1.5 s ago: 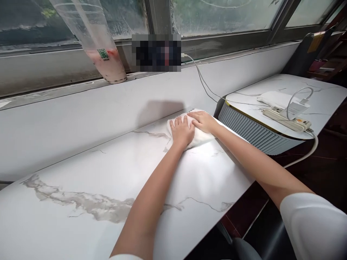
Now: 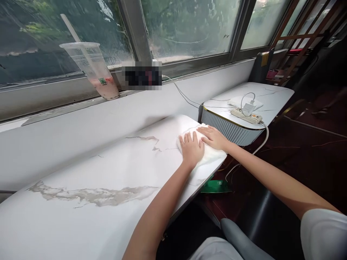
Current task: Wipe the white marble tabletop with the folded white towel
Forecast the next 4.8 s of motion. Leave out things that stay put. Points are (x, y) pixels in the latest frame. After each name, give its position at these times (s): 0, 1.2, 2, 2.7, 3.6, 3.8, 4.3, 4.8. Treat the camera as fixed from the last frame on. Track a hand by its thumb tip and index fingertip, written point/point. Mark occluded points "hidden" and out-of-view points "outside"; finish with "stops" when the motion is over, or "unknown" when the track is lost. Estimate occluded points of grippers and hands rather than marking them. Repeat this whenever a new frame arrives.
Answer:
folded white towel: (202, 147) (161, 150) (150, 143) (154, 200) (126, 156) (124, 150) (124, 152) (124, 185)
left hand: (199, 140)/(194, 132) (156, 142)/(155, 137) (144, 137)/(143, 132) (147, 193)/(144, 176) (118, 152)/(119, 145) (114, 146)/(117, 140) (114, 148)/(116, 141) (112, 179)/(113, 167)
right hand: (201, 138)/(195, 130) (160, 139)/(157, 134) (148, 135)/(145, 130) (148, 192)/(143, 176) (122, 150)/(119, 144) (120, 144)/(117, 140) (120, 146)/(117, 139) (117, 178)/(113, 166)

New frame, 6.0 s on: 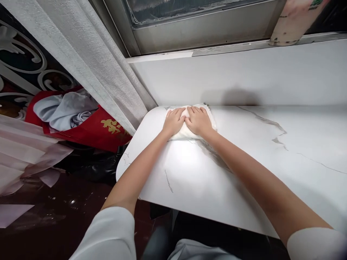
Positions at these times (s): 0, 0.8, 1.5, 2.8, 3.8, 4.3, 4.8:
folded white towel: (189, 123) (184, 121) (158, 173) (165, 115) (179, 149) (193, 178) (199, 129)
left hand: (183, 116)/(186, 110) (180, 115)/(183, 108) (151, 164)/(157, 149) (160, 109)/(164, 105) (172, 142)/(175, 131) (187, 168)/(188, 152) (194, 123)/(196, 115)
right hand: (188, 117)/(188, 108) (183, 116)/(184, 107) (153, 169)/(156, 149) (162, 110)/(163, 106) (176, 144)/(175, 132) (192, 173)/(190, 154) (199, 126)/(197, 116)

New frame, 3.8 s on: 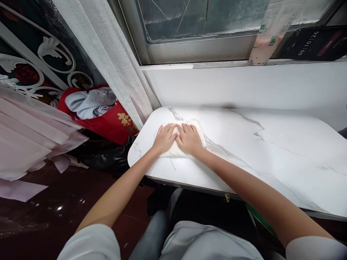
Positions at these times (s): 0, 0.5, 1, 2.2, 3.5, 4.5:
folded white towel: (180, 139) (191, 161) (197, 125) (210, 134) (233, 134) (239, 129)
left hand: (175, 133)/(177, 126) (187, 152)/(188, 141) (193, 120)/(195, 114) (208, 126)/(208, 119) (231, 124)/(230, 118) (236, 122)/(236, 115)
right hand: (178, 135)/(177, 126) (191, 155)/(189, 142) (197, 122)/(195, 114) (213, 128)/(210, 120) (235, 126)/(230, 118) (240, 123)/(237, 116)

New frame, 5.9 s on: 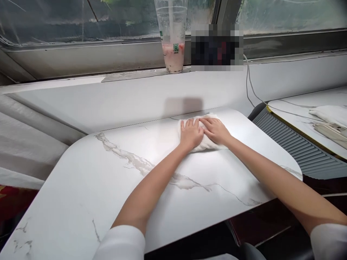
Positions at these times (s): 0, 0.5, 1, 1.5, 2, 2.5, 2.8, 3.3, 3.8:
folded white towel: (203, 134) (199, 123) (214, 158) (230, 193) (231, 196) (225, 152) (221, 128) (219, 119) (229, 135)
left hand: (200, 127)/(198, 119) (198, 117)/(196, 112) (213, 148)/(209, 137) (226, 181)/(220, 163) (227, 181)/(219, 161) (221, 140)/(220, 132) (218, 120)/(219, 115) (218, 111)/(218, 107) (228, 127)/(223, 119)
right hand: (202, 128)/(198, 120) (200, 118)/(197, 112) (216, 150)/(210, 138) (230, 185)/(221, 166) (230, 183)/(221, 165) (226, 142)/(220, 133) (222, 120)/(217, 115) (222, 111)/(217, 106) (232, 127)/(225, 119)

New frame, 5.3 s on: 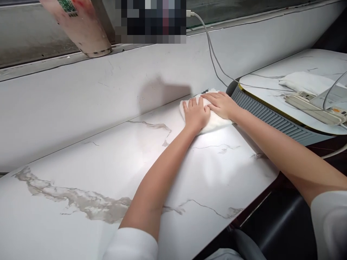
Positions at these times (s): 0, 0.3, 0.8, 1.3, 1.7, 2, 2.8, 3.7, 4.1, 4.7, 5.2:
folded white towel: (207, 113) (200, 107) (202, 132) (204, 201) (184, 167) (165, 135) (157, 135) (150, 212) (125, 151) (124, 141) (126, 199)
left hand: (205, 106)/(201, 98) (197, 100)/(196, 93) (199, 125)/(196, 115) (200, 190)/(193, 165) (173, 155)/(176, 143) (156, 127)/(159, 120) (148, 127)/(152, 119) (133, 202)/(137, 179) (111, 146)/(117, 136) (107, 135)/(115, 127) (107, 192)/(112, 173)
right hand: (208, 104)/(201, 97) (201, 98)/(195, 92) (203, 125)/(198, 114) (202, 190)/(194, 165) (182, 156)/(178, 139) (163, 129)/(159, 118) (154, 129)/(152, 117) (141, 204)/(135, 178) (118, 148)/(116, 133) (117, 136)/(114, 125) (115, 195)/(113, 171)

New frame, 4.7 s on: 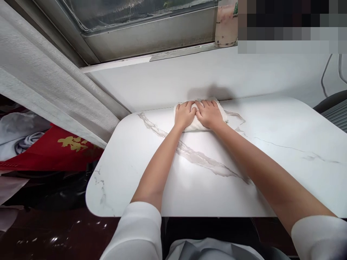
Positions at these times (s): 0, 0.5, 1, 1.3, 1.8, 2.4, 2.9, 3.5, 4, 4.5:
folded white towel: (198, 116) (199, 153) (190, 181) (176, 147) (166, 119) (164, 124) (150, 162) (130, 173) (139, 130) (141, 121)
left hand: (192, 107)/(196, 104) (191, 142)/(193, 133) (178, 169)/(182, 155) (168, 138)/(173, 131) (159, 112)/(163, 108) (157, 117)/(161, 112) (142, 152)/(148, 143) (121, 162)/(127, 150) (133, 123)/(137, 117) (135, 114)/(139, 109)
right hand: (198, 110)/(196, 101) (196, 146)/(195, 131) (184, 173)/(182, 153) (171, 142)/(172, 128) (162, 114)/(164, 108) (161, 119)/(162, 111) (144, 159)/(147, 142) (124, 167)/(126, 149) (135, 124)/(139, 115) (138, 116)/(141, 110)

